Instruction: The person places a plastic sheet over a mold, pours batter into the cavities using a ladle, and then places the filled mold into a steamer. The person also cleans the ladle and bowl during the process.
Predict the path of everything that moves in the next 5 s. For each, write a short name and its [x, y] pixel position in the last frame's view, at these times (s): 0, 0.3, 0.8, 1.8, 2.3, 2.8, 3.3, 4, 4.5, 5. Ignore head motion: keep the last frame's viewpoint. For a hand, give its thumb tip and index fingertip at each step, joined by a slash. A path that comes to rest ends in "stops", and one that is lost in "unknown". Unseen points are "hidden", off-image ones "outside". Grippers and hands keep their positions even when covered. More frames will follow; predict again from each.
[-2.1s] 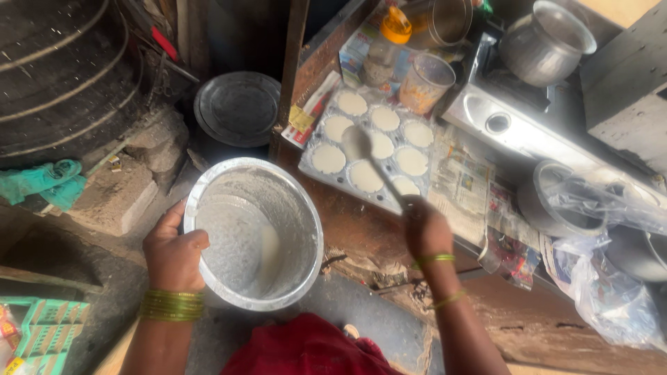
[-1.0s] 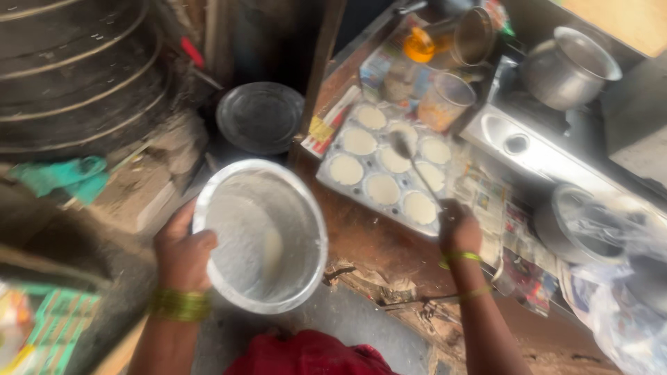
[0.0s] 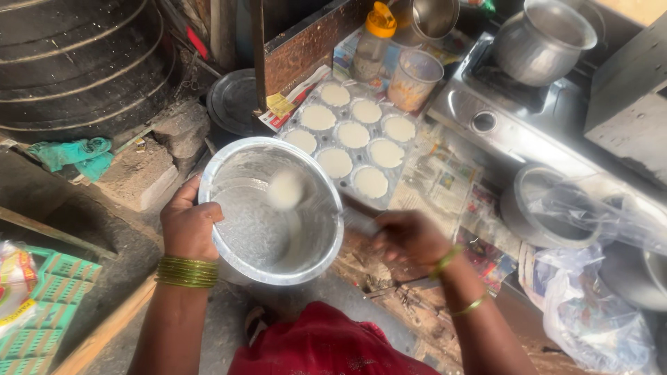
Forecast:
large steel batter bowl: [271, 210] [264, 212] [251, 210] [233, 220] [236, 222] [266, 226] [264, 225] [273, 223] [334, 206] [442, 210]
long steel ladle: [333, 211] [413, 186] [410, 171] [441, 153] [419, 119] [301, 213] [310, 243] [427, 181] [380, 257] [529, 193]
left hand: [221, 212]/[212, 171] [213, 213]/[202, 172] [200, 213]/[187, 173] [184, 225]/[169, 187] [187, 229]/[168, 192] [227, 216]/[223, 179] [222, 221]/[211, 185] [226, 219]/[220, 181] [278, 176]/[296, 142] [395, 173]/[401, 158]
right hand: [384, 236]/[374, 232] [441, 211]/[439, 211] [433, 206]/[430, 203] [454, 177]/[452, 173] [432, 145]/[430, 139] [339, 225]/[324, 213] [357, 257]/[353, 256] [442, 216]/[436, 216] [473, 261]/[445, 250] [523, 268]/[510, 261]

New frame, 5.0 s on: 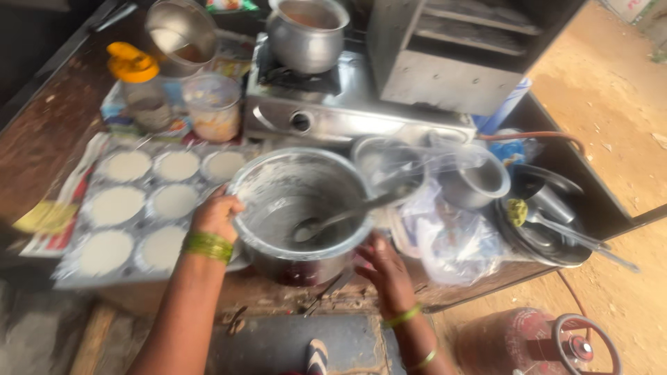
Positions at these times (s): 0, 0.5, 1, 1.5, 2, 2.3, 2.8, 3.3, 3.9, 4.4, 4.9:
large steel batter bowl: [300, 211] [303, 168] [310, 164] stops
clear plastic sheet: [427, 165] [452, 141] [425, 125] [637, 258] [460, 356] [402, 334] [265, 280] [227, 328] [267, 284] [268, 285] [114, 265]
left hand: [236, 204]/[235, 183] [251, 177]/[240, 158] [254, 192]/[225, 181] [307, 239]/[307, 221] [410, 323]/[403, 303] [369, 283]/[369, 273] [175, 266]/[204, 272] [129, 318]/[116, 304] [238, 281]/[237, 251] [178, 262]/[152, 254] [33, 251]/[11, 213]
right hand: [377, 241]/[370, 230] [451, 150]/[461, 138] [454, 117]/[457, 119] outside [440, 360]/[446, 349] [407, 360]/[407, 336] [311, 274]/[309, 258] [294, 245]/[293, 203] [363, 353]/[333, 228] [399, 307]/[402, 219] [264, 231]/[243, 180]

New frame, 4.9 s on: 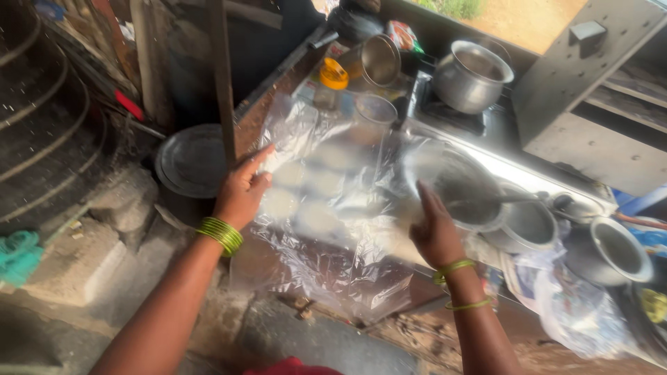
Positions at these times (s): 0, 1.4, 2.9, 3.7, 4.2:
clear plastic sheet: [331, 203] [332, 192] [323, 184] stops
left hand: [270, 176]/[272, 145] [282, 166]/[286, 146] [254, 211]/[242, 209] [245, 210]/[244, 216] [244, 216]/[242, 218]
right hand: [418, 226]/[421, 178] [379, 191]/[392, 179] [368, 240]/[360, 230] [384, 238]/[377, 235] [385, 252]/[380, 248]

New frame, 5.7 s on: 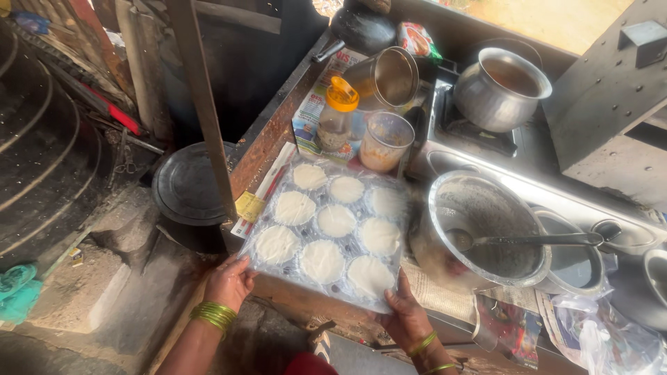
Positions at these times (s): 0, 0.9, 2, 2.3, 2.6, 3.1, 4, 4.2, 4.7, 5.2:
nine-cavity metal idli mold tray: [333, 226] [359, 290] outside outside outside outside outside outside outside outside
clear plastic sheet: [333, 226] [358, 287] outside outside outside outside outside outside outside outside
left hand: [245, 258]/[249, 254] outside/[237, 348] outside outside outside outside outside outside outside outside
right hand: [386, 288]/[392, 261] outside/[464, 341] outside outside outside outside outside outside outside outside

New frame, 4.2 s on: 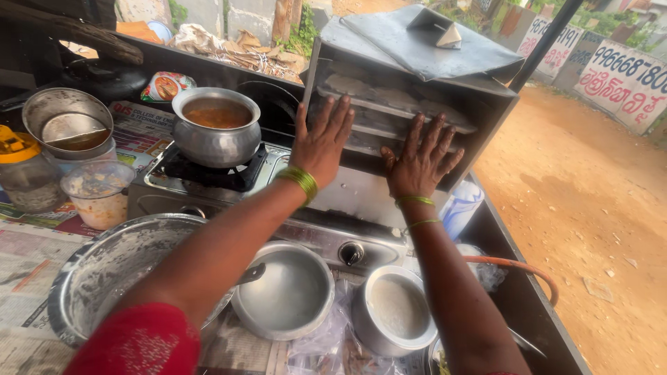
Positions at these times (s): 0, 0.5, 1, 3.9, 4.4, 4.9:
large steel batter bowl: [135, 281] [135, 281] [135, 281] [135, 281] [149, 286] [147, 281]
long steel ladle: [242, 277] [242, 277] [242, 277] [242, 277] [202, 302] [211, 319]
metal steamer door with handle: [429, 44] [435, 42] [429, 30] [395, 128] stops
left hand: [333, 143]/[352, 108] [313, 90]/[343, 63] outside [180, 316]/[153, 274] [105, 321]/[97, 292] [97, 314]/[96, 268]
right hand: [382, 148]/[421, 114] [518, 70]/[520, 54] [529, 45]/[536, 29] [327, 233]/[321, 206] [218, 306]/[233, 304] [249, 373]/[239, 343]

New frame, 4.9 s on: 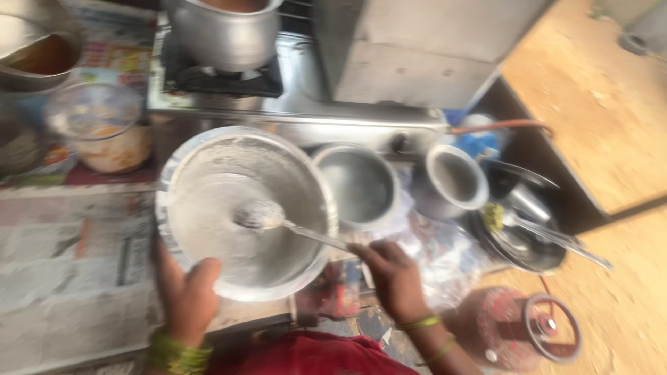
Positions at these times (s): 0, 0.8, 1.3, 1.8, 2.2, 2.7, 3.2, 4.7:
large steel batter bowl: [247, 214] [257, 244] [252, 227] [236, 233] [253, 225] [248, 233] stops
long steel ladle: [307, 233] [480, 192] [470, 190] stops
left hand: [212, 259]/[183, 217] [245, 201]/[235, 163] [256, 164]/[250, 141] [240, 159]/[238, 161] [251, 156]/[251, 151] [260, 162]/[264, 156] [257, 166]/[263, 157] [263, 157]/[266, 155]
right hand: [371, 262]/[354, 243] [490, 179]/[488, 168] [244, 180]/[238, 178] [282, 155]/[241, 162] [221, 339]/[198, 287] [174, 270]/[162, 259] [195, 226]/[195, 224] [235, 179]/[245, 174]

